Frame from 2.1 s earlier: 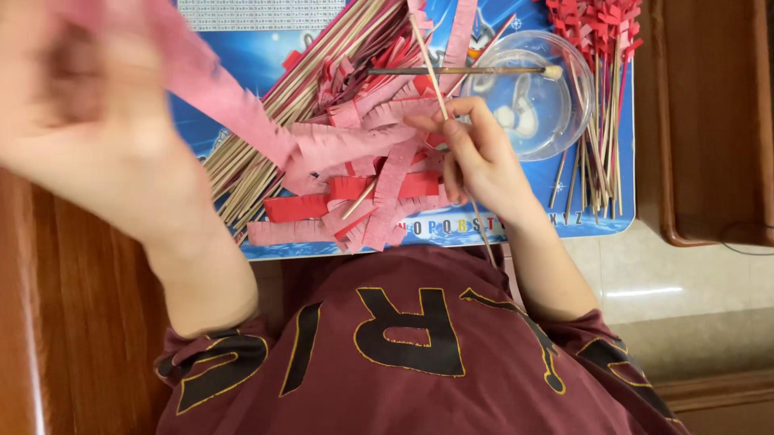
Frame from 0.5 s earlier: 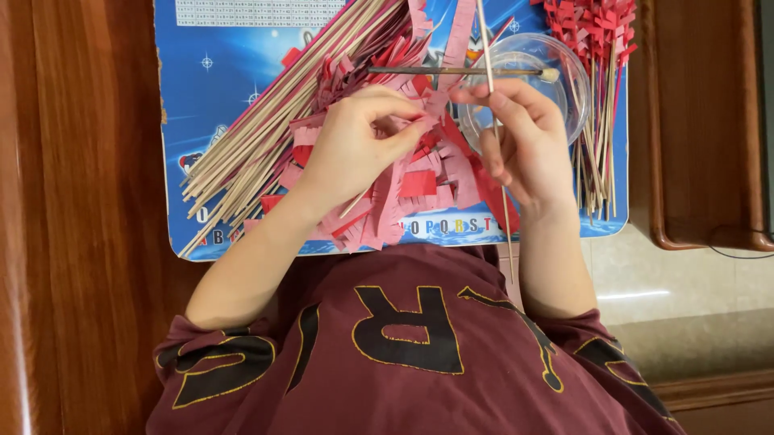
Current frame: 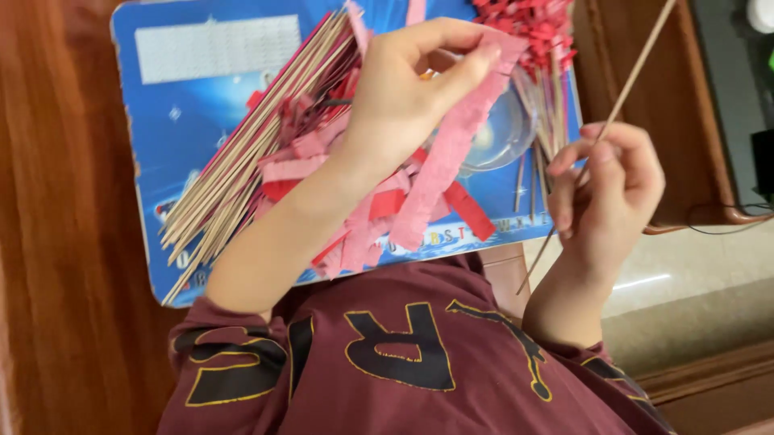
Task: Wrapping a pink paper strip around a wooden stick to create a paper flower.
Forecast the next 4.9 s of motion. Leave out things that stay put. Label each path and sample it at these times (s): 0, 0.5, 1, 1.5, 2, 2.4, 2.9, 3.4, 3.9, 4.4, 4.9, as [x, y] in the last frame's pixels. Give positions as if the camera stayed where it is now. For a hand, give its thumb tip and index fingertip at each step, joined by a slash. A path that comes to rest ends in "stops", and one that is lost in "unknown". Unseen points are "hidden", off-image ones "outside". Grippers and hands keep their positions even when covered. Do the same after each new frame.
thin wooden stick: [596, 143] [525, 158] [521, 156] [523, 155] [523, 158] [526, 159] [527, 162] [522, 159] [517, 162] stops
pink fringed paper strip: [452, 143] [514, 87] [559, 50] [563, 48] [556, 48] [556, 58] [559, 65] [550, 61] [548, 100] [553, 118] [552, 116]
left hand: [487, 64]/[495, 46] [520, 36]/[522, 16] [517, 41]/[532, 24] [519, 48]/[537, 28] [524, 60]/[540, 36] [522, 61]/[541, 41] [525, 70]/[544, 49] [520, 65]/[531, 50] [524, 76]/[537, 56] [523, 70]/[537, 58] [521, 63]/[540, 46]
right hand: [596, 146]/[582, 140] [531, 160]/[519, 149] [526, 154]/[514, 144] [529, 153]/[516, 144] [528, 158]/[514, 151] [532, 162]/[515, 155] [530, 166]/[516, 159] [514, 170]/[530, 152] [514, 173]/[523, 161] [517, 170]/[521, 156] [517, 172]/[515, 153]

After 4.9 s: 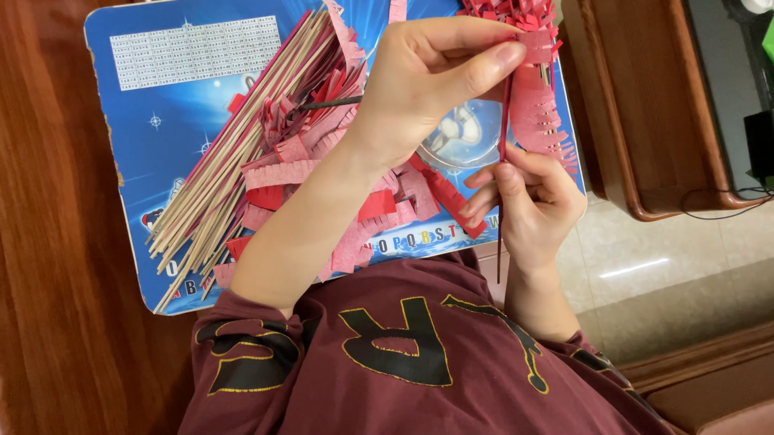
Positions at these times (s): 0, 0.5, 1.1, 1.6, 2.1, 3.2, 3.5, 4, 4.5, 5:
thin wooden stick: [503, 157] [505, 155] [507, 151] [503, 161] [499, 152] [512, 143] [512, 142] [507, 144] [506, 147] [498, 157]
pink fringed paper strip: [536, 111] [535, 112] [540, 112] [537, 113] [535, 98] [543, 76] [542, 78] [540, 96] [542, 101] [534, 102]
left hand: [502, 57]/[521, 38] [513, 67]/[526, 47] [510, 66]/[519, 44] [510, 70]/[528, 50] [506, 58]/[514, 35] [504, 68]/[515, 39] [504, 66]/[513, 34] [501, 68]/[517, 52] [509, 73]/[527, 64] [506, 70]/[522, 52]
right hand: [506, 168]/[503, 148] [502, 164]/[508, 149] [504, 158]/[511, 145] [511, 176]/[502, 156] [496, 166]/[501, 143] [505, 149]/[518, 138] [505, 150]/[519, 136] [499, 152]/[514, 139] [504, 160]/[511, 142] [506, 174]/[501, 151]

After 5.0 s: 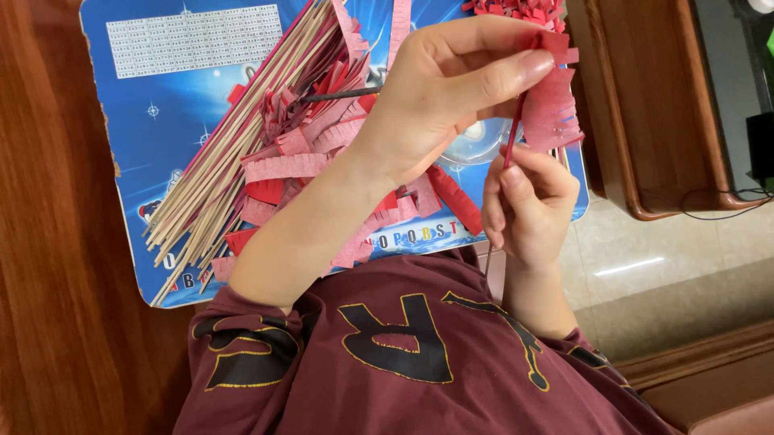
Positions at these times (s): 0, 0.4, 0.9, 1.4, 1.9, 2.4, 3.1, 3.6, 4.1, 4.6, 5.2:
thin wooden stick: [508, 155] [502, 142] [495, 135] [500, 141] [487, 124] [496, 134] [484, 117] [491, 122] [499, 122] [488, 114] [505, 132]
pink fringed paper strip: [550, 99] [542, 99] [532, 102] [504, 98] [498, 90] [533, 93] [534, 58] [542, 68] [541, 88] [516, 67] [548, 69]
left hand: [523, 65]/[539, 47] [520, 55]/[535, 35] [495, 27]/[508, 6] [499, 31]/[528, 29] [500, 18]/outside [499, 30]/[531, 21] [483, 3]/outside [493, 15]/[518, 4] [500, 34]/[519, 20] [497, 25]/[513, 11] [508, 46]/[541, 32]
right hand: [515, 172]/[511, 149] [494, 169]/[482, 145] [495, 159]/[475, 150] [505, 164]/[480, 163] [481, 161]/[463, 156] [496, 159]/[474, 166] [483, 154]/[478, 147] [498, 160]/[479, 157] [507, 155]/[483, 157] [490, 154]/[466, 147] [509, 162]/[483, 173]

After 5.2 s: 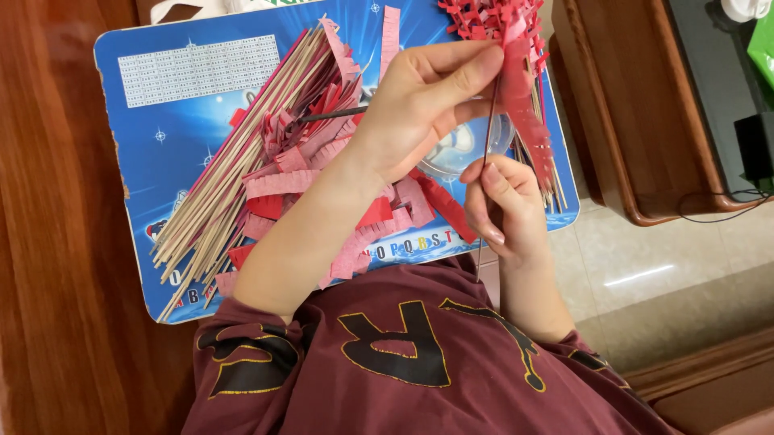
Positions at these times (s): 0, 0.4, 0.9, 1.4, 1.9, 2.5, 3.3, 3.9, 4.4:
thin wooden stick: [487, 139] [479, 116] [475, 118] [466, 105] [476, 111] [470, 112] [484, 120] [495, 112] [495, 122]
pink fringed paper strip: [518, 79] [498, 67] [513, 74] [494, 62] [502, 65] [494, 58] [503, 57] [520, 53] [525, 60]
left hand: [478, 59]/[508, 45] [479, 55]/[493, 37] [480, 65]/[498, 61] [473, 58]/[479, 51] [480, 69]/[493, 63] [482, 61]/[489, 52] [476, 58]/[501, 58] [497, 79]/[509, 74] [493, 80]/[515, 77]
right hand: [494, 167]/[469, 179] [480, 162]/[455, 159] [485, 161]/[458, 173] [476, 166]/[459, 153] [485, 166]/[467, 165] [473, 171]/[451, 165] [491, 168]/[469, 177] [489, 169]/[464, 173] [498, 171]/[471, 175]

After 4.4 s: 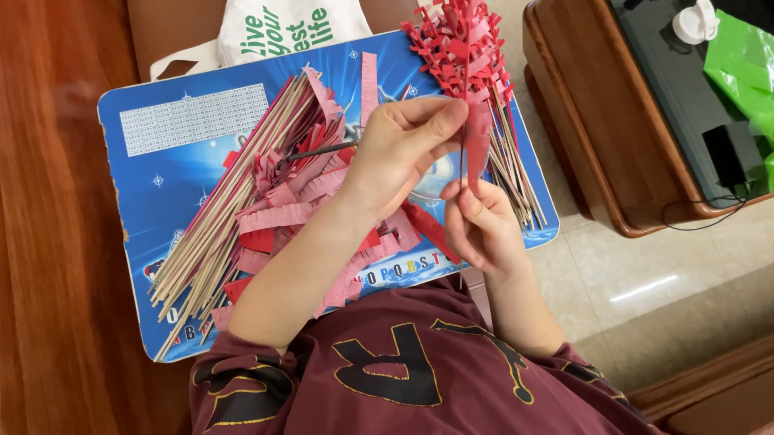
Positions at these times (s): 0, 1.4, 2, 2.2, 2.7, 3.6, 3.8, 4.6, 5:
thin wooden stick: [462, 145] [461, 147] [459, 147] [460, 148] [448, 148] [438, 139] [456, 154] [461, 160] [455, 149]
pink fringed paper strip: [475, 91] [468, 90] [463, 88] [465, 89] [447, 85] [434, 87] [450, 96] [450, 96] [440, 83]
left hand: [449, 110]/[471, 106] [452, 116]/[465, 107] [452, 116]/[456, 104] [454, 121]/[459, 105] [439, 103]/[444, 95] [426, 94]/[429, 90] [442, 110]/[447, 106] [437, 107]/[447, 102] [426, 94]/[433, 84]
right hand: [470, 189]/[446, 195] [473, 184]/[449, 191] [469, 178]/[448, 187] [472, 177]/[451, 188] [479, 141]/[461, 134] [558, 119]/[504, 108] [554, 135]/[501, 111] [502, 170]/[494, 110] [454, 166]/[456, 149]

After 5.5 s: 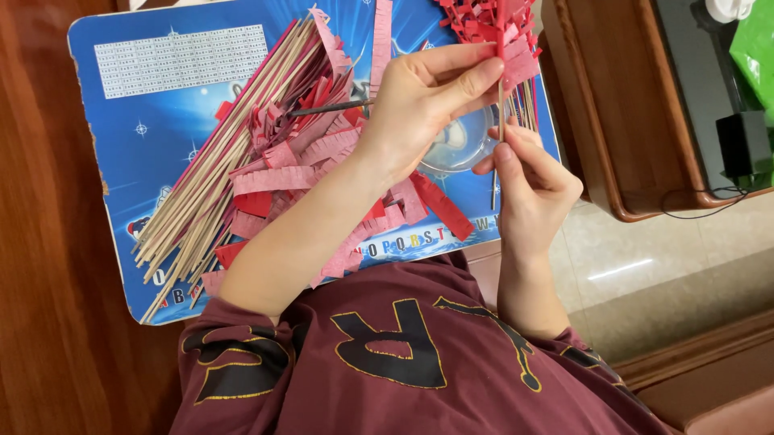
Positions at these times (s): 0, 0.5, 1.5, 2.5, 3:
pink fringed paper strip: [510, 42] [514, 43] [527, 52] [537, 48] [530, 44]
left hand: [484, 69]/[497, 52] [495, 88]/[512, 73] [512, 114]/[528, 92] [509, 110]/[527, 102] [500, 108]/[518, 103]
right hand: [501, 150]/[504, 127] [517, 152]/[507, 131] [508, 158]/[483, 149] [497, 168]/[472, 164] [484, 175]/[461, 177]

